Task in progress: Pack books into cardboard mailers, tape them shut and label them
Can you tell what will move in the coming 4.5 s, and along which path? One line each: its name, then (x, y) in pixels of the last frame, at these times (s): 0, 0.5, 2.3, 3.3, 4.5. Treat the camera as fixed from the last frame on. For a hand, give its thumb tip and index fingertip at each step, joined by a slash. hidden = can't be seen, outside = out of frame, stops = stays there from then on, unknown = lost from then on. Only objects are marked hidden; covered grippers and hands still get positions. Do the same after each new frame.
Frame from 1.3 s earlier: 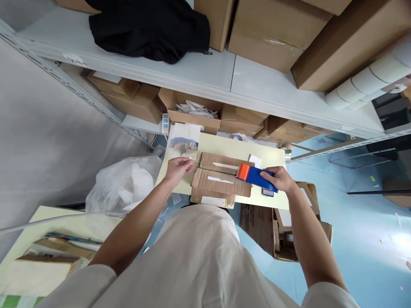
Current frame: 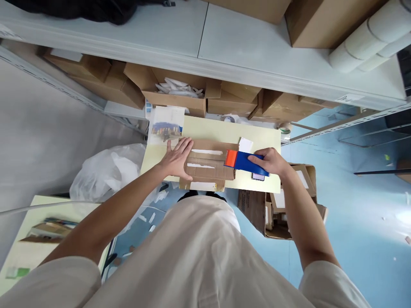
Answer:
brown cardboard mailer box: (207, 162) (198, 158) (197, 161) (197, 154) (197, 153)
blue and orange tape dispenser: (247, 163) (245, 162) (240, 171) stops
left hand: (193, 178)/(194, 142) (209, 185)/(216, 150) (169, 173)/(170, 152) (162, 162)/(172, 155) (181, 166)/(176, 160)
right hand: (250, 158)/(264, 166) (245, 158)/(252, 164) (224, 183)/(232, 163) (220, 176)/(221, 164) (214, 152)/(217, 133)

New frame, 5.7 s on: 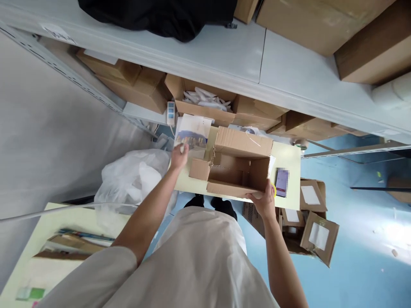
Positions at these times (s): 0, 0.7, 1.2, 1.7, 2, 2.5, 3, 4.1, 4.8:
brown cardboard mailer box: (238, 166) (238, 164) (237, 162) (234, 164) (233, 164) (227, 166) (224, 163) (229, 167) (230, 164)
white book with blue cover picture: hidden (195, 139) (193, 133) (219, 145) (241, 156) (232, 162) (226, 166) (229, 166) hidden
right hand: (248, 193)/(267, 179) (244, 191)/(266, 178) (245, 188)/(265, 176) (245, 187)/(262, 174) (247, 189)/(263, 174) (246, 188)/(262, 172) (245, 187)/(259, 171) unknown

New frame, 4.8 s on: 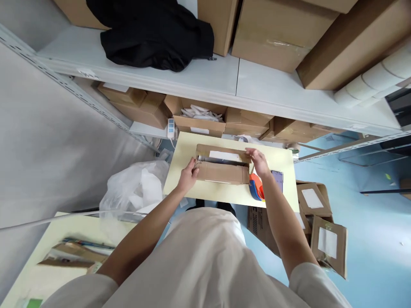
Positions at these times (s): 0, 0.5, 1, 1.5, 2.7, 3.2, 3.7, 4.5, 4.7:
brown cardboard mailer box: (222, 165) (226, 165) (226, 166) (227, 174) (225, 174) (225, 174) (227, 173) (224, 169) (225, 168)
blue and orange tape dispenser: (256, 187) (256, 187) (260, 186) (245, 169) (258, 172) (254, 175) (253, 174) (257, 173) (258, 173)
left hand: (197, 170)/(195, 158) (214, 180)/(210, 157) (215, 182)/(210, 158) (215, 189)/(212, 165) (196, 159)/(192, 163) (199, 167)/(197, 164) (214, 190)/(223, 156) (238, 195)/(238, 164) (240, 192)/(242, 162)
right hand: (251, 152)/(245, 149) (251, 174)/(250, 168) (255, 190)/(258, 190) (251, 163)/(259, 174) (259, 167)/(268, 178) (256, 168)/(262, 178) stops

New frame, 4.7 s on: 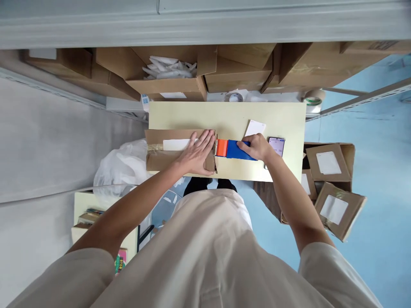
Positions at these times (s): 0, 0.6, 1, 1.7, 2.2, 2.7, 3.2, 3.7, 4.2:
brown cardboard mailer box: (181, 151) (181, 150) (175, 155) (176, 154) (180, 148) (184, 139) (190, 137) (205, 141) (205, 141)
blue and orange tape dispenser: (235, 150) (251, 152) (243, 158) (242, 165) (242, 165) (242, 165) (244, 158) (252, 155) (252, 149)
left hand: (214, 173)/(216, 136) (217, 174)/(220, 152) (202, 163)/(191, 136) (157, 171)/(161, 151) (159, 137)/(166, 138) (166, 127)/(153, 113) (222, 128)/(217, 116) (242, 133)/(240, 121) (244, 136)/(241, 135)
right hand: (237, 143)/(244, 151) (223, 149)/(229, 151) (243, 162)/(247, 161) (209, 176)/(217, 146) (213, 135)/(216, 139) unknown

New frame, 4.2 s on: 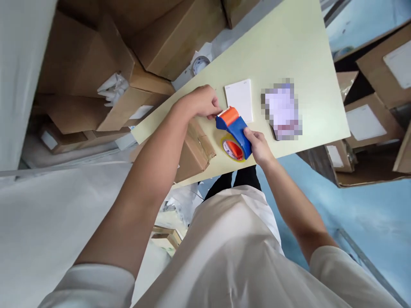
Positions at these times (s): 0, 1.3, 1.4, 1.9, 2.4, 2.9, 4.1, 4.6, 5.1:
brown cardboard mailer box: (183, 152) (162, 165) (160, 166) (146, 154) (157, 162) (162, 164) (142, 161) (142, 162) (147, 163)
blue and orange tape dispenser: (234, 133) (214, 175) (213, 162) (202, 125) (209, 139) (225, 178) (216, 167) (197, 114) (227, 168)
right hand: (246, 128)/(240, 141) (218, 161)/(212, 164) (217, 149)/(210, 154) (207, 107)/(206, 111) (216, 151)/(213, 127) (229, 188)/(230, 165) (222, 179)/(223, 157) (199, 122)/(193, 107) (232, 178)/(225, 154)

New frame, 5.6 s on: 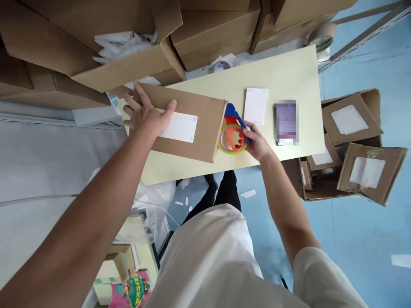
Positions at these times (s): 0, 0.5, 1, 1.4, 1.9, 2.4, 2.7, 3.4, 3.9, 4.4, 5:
brown cardboard mailer box: (175, 123) (167, 121) (166, 123) (168, 125) (174, 121) (171, 129) (177, 133) (178, 135) (177, 140) (180, 136) (169, 139)
blue and orange tape dispenser: (234, 130) (233, 129) (237, 168) (234, 172) (236, 173) hidden hidden hidden hidden hidden hidden
left hand: (180, 107)/(147, 81) (208, 117)/(195, 86) (208, 115)/(197, 89) (207, 118)/(197, 93) (207, 119)/(196, 91) (156, 131)/(131, 113) (161, 137)/(133, 125) (145, 158)/(154, 149) (137, 151)/(145, 149) (145, 139)/(141, 134) (197, 116)/(193, 100)
right hand: (240, 136)/(240, 125) (242, 143)/(234, 122) (250, 173)/(231, 156) (244, 175)/(226, 158) (241, 183)/(224, 173) unknown

